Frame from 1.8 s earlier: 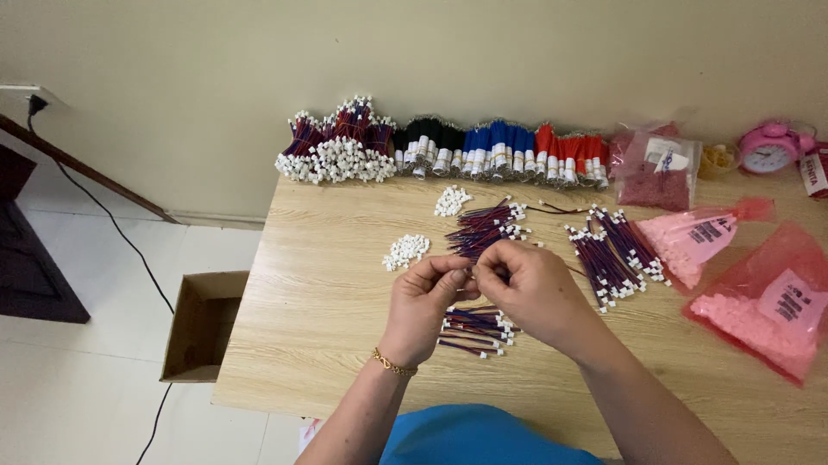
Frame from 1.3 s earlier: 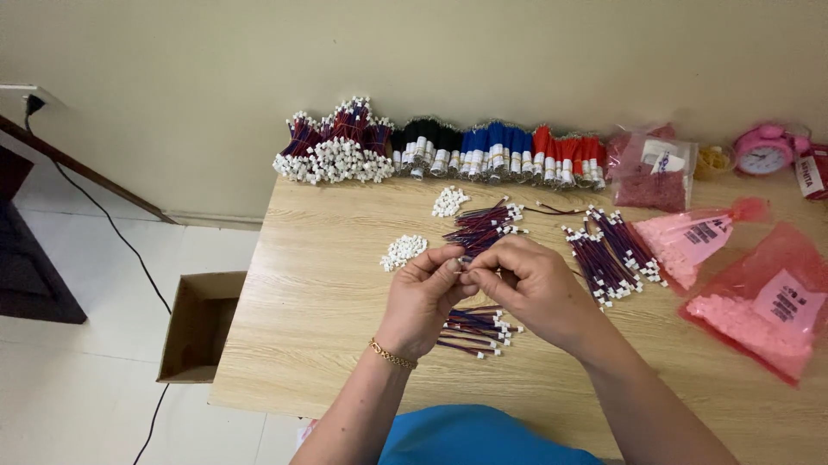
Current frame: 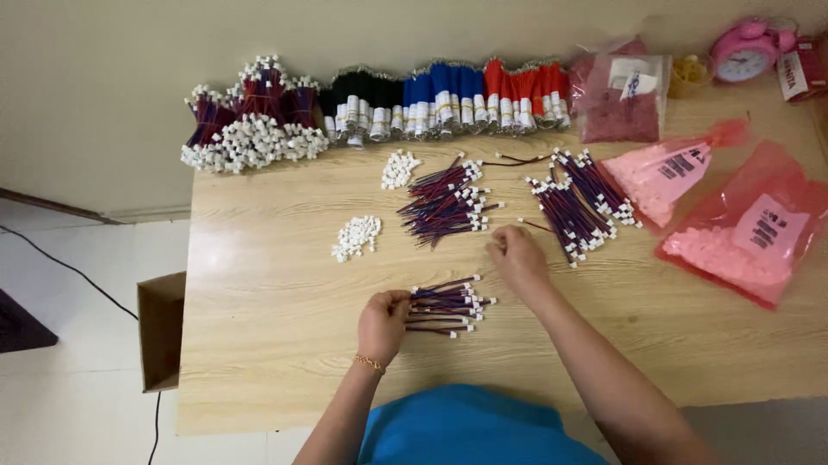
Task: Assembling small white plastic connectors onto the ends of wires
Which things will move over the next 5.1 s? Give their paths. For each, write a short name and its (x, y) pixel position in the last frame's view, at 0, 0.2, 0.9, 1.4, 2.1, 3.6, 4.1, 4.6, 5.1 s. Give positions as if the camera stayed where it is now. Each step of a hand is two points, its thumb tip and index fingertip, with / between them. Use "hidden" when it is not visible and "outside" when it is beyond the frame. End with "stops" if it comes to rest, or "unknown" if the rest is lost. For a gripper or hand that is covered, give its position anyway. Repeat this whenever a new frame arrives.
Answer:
red and blue wire pair: (450, 231) (450, 229) (454, 240) (449, 257) (428, 266) (436, 255) (417, 282) (415, 291) (415, 289)
small white plastic connector: hidden hidden hidden hidden hidden (366, 253) (395, 279) stops
left hand: (407, 304)/(409, 298) (407, 299)/(407, 290) (467, 259)/(455, 219) (392, 274)/(400, 270) (407, 266)/(412, 266) (377, 252)/(373, 250) (383, 283)/(392, 268) stops
right hand: (488, 251)/(492, 241) (475, 237)/(475, 223) (478, 238)/(472, 223) (507, 257)/(501, 213) (418, 274)/(415, 277) (426, 267)/(429, 266) (409, 295)/(417, 300) (405, 308)/(414, 313) (405, 303)/(413, 309)

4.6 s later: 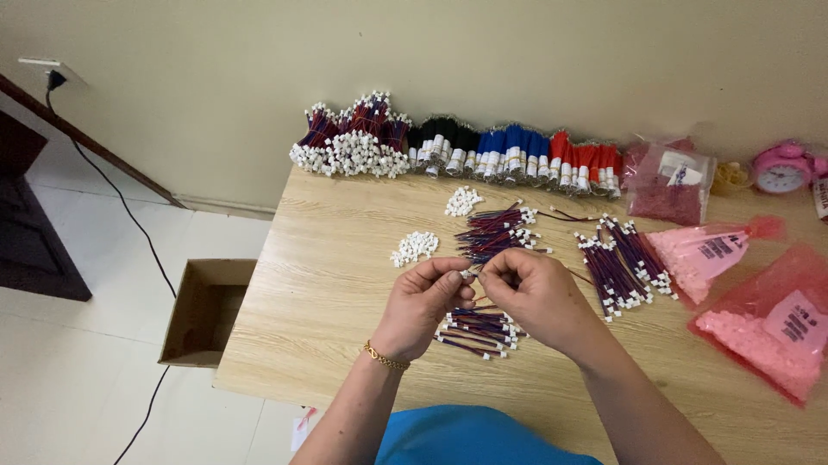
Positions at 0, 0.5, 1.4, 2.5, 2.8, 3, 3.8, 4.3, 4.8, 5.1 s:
red and blue wire pair: (492, 273) (491, 272) (489, 262) (474, 301) (486, 305) stops
small white plastic connector: (466, 274) (469, 273) (469, 260) (454, 303) (455, 307) (456, 308) hidden hidden hidden hidden
red and blue wire pair: hidden hidden hidden hidden hidden (503, 248) (518, 238) (521, 237) (491, 257) (498, 254)
left hand: (458, 274)/(467, 265) (460, 271)/(469, 264) (464, 257)/(472, 249) (456, 304)/(458, 299) (441, 318)/(442, 313) (443, 318)/(445, 312) (529, 246)/(525, 212) (465, 248)/(470, 249) (480, 259)/(484, 262) (473, 252)/(477, 250)
right hand: (483, 283)/(488, 290) (482, 280)/(487, 287) (483, 267)/(481, 273) (482, 295)/(485, 296) (530, 269)/(536, 262) (517, 256)/(521, 243) (533, 239)/(537, 217) (568, 239)/(580, 203) (492, 253)/(492, 260) (498, 250)/(495, 255)

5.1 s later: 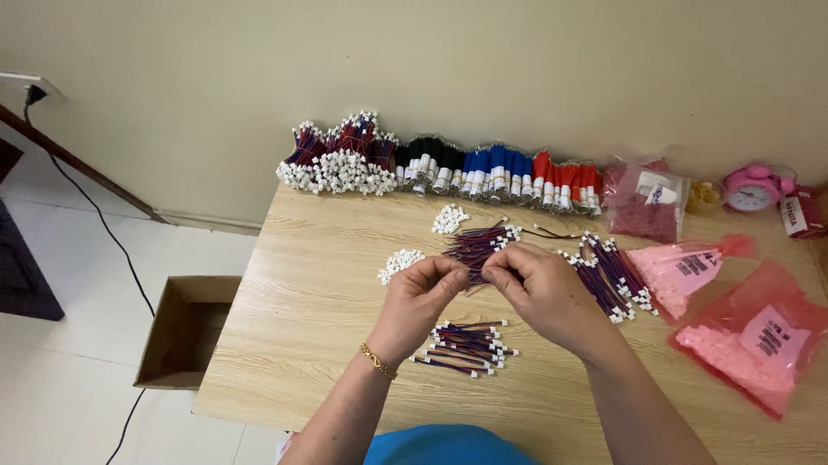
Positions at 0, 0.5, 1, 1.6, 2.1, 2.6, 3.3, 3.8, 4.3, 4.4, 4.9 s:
red and blue wire pair: (489, 274) (475, 277) (479, 309) (494, 294) (491, 279) (481, 284) (483, 253) (487, 266) stops
small white plastic connector: hidden hidden hidden hidden (409, 279) (449, 275) (457, 250) (464, 259) (465, 266) (462, 265) (446, 257)
left hand: (464, 272)/(468, 270) (454, 274)/(455, 276) (422, 301)/(421, 301) (422, 279)/(415, 278) (420, 283)/(416, 279) (444, 274)/(449, 279) (452, 251)/(456, 265) (459, 264)/(464, 266) (461, 269)/(462, 275) (458, 267)/(457, 275) (435, 256)/(445, 256)
right hand: (488, 271)/(485, 276) (474, 271)/(468, 269) (471, 313)/(471, 315) (489, 296)/(488, 299) (481, 281)/(479, 285) (470, 288)/(469, 289) (470, 260)/(469, 272) (477, 273)/(478, 281) (480, 283)/(482, 293) (476, 282)/(476, 289) (476, 274)/(478, 279)

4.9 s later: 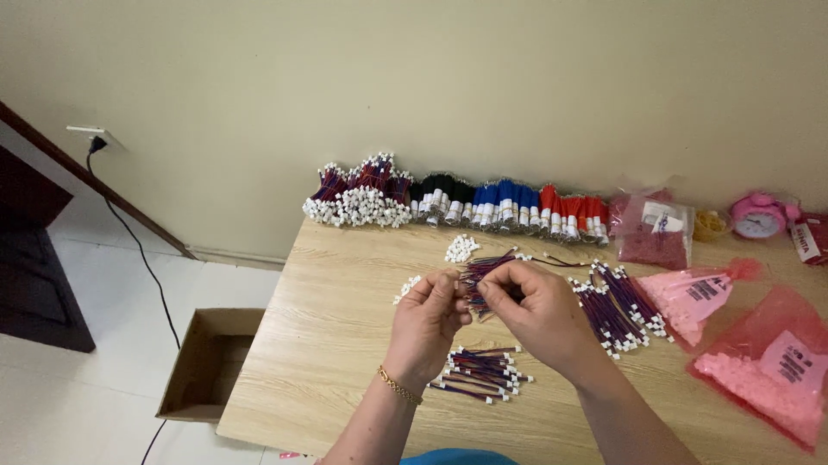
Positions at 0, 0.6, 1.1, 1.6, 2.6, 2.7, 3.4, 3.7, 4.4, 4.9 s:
red and blue wire pair: (493, 288) (487, 292) (487, 293) (476, 285) (481, 292) (481, 293) (484, 346) (492, 349) stops
small white plastic connector: (458, 278) (462, 286) (466, 287) (458, 286) (465, 290) (466, 292) (458, 349) (458, 348) hidden hidden
red and blue wire pair: hidden hidden hidden hidden hidden hidden hidden (512, 298) (509, 280) (506, 279)
left hand: (448, 276)/(457, 276) (452, 280)/(462, 280) (457, 283)/(465, 284) (451, 278)/(461, 281) (453, 279)/(462, 282) (455, 279)/(463, 282) (455, 350)/(451, 355) (445, 355)/(445, 356) (515, 296)/(511, 270) (490, 290)/(500, 292)
right hand: (485, 288)/(487, 293) (479, 296)/(480, 301) (479, 295)/(481, 300) (470, 286)/(463, 289) (477, 291)/(486, 302) (479, 290)/(487, 300) (505, 336)/(505, 331) (531, 305)/(536, 301) (525, 286)/(531, 276) (519, 280)/(518, 269)

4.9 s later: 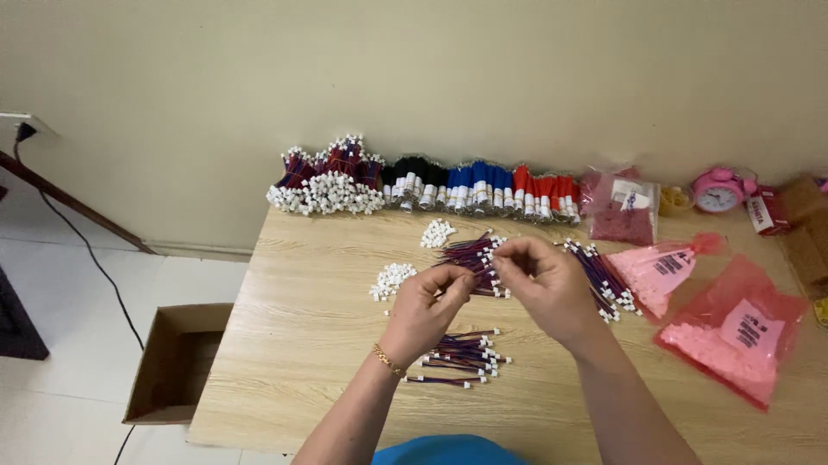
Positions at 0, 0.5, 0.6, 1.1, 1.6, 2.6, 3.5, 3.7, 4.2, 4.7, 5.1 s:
red and blue wire pair: (483, 266) (481, 263) (484, 265) (483, 267) (468, 283) (468, 275) (459, 268) (453, 294) (462, 325) (464, 286) (462, 288)
small white plastic connector: (386, 313) (386, 313) (386, 313) (386, 313) (386, 313) (386, 313) (386, 313) (386, 313) (386, 313) (389, 299) (438, 290)
left hand: (467, 278)/(477, 279) (478, 279)/(481, 268) (477, 279)/(485, 279) (437, 284)/(445, 285) (455, 287)/(455, 273) (450, 274)/(450, 271) (437, 275)/(439, 277) (435, 289)/(436, 289) (387, 321)/(376, 314) (395, 303)/(391, 300) (435, 294)/(436, 285)
right hand: (496, 267)/(495, 255) (480, 273)/(481, 266) (481, 274)/(481, 267) (522, 254)/(522, 236) (470, 287)/(467, 289) (465, 278)/(464, 281) (461, 279)/(456, 264) (447, 299)/(445, 296) (451, 328)/(454, 330) (453, 291)/(453, 297) (452, 293)/(454, 301)

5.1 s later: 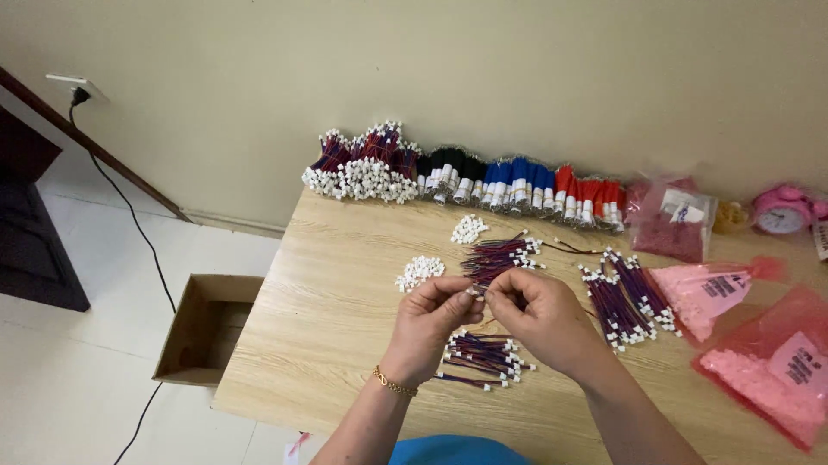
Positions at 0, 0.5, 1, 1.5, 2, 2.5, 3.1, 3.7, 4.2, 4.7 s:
red and blue wire pair: (498, 293) (504, 306) (505, 307) (504, 307) (494, 288) (492, 297) (496, 294) (496, 297) (490, 335) (493, 333)
small white plastic connector: (472, 292) (477, 305) (477, 305) (480, 308) (475, 290) (474, 289) (479, 290) (480, 291) (460, 333) (461, 328)
left hand: (469, 296)/(470, 286) (469, 311)/(473, 295) (467, 309)/(475, 296) (474, 311)/(481, 301) (471, 293)/(478, 282) (465, 290)/(473, 276) (472, 292)/(479, 280) (471, 294)/(478, 286) (450, 338)/(453, 339) (440, 324)/(443, 314)
right hand: (489, 298)/(490, 307) (498, 314)/(498, 325) (503, 312)/(505, 325) (500, 311)/(503, 325) (500, 296)/(489, 296) (490, 312)/(487, 311) (502, 295)/(505, 304) (487, 292)/(496, 298) (530, 310)/(538, 302) (524, 295)/(527, 290)

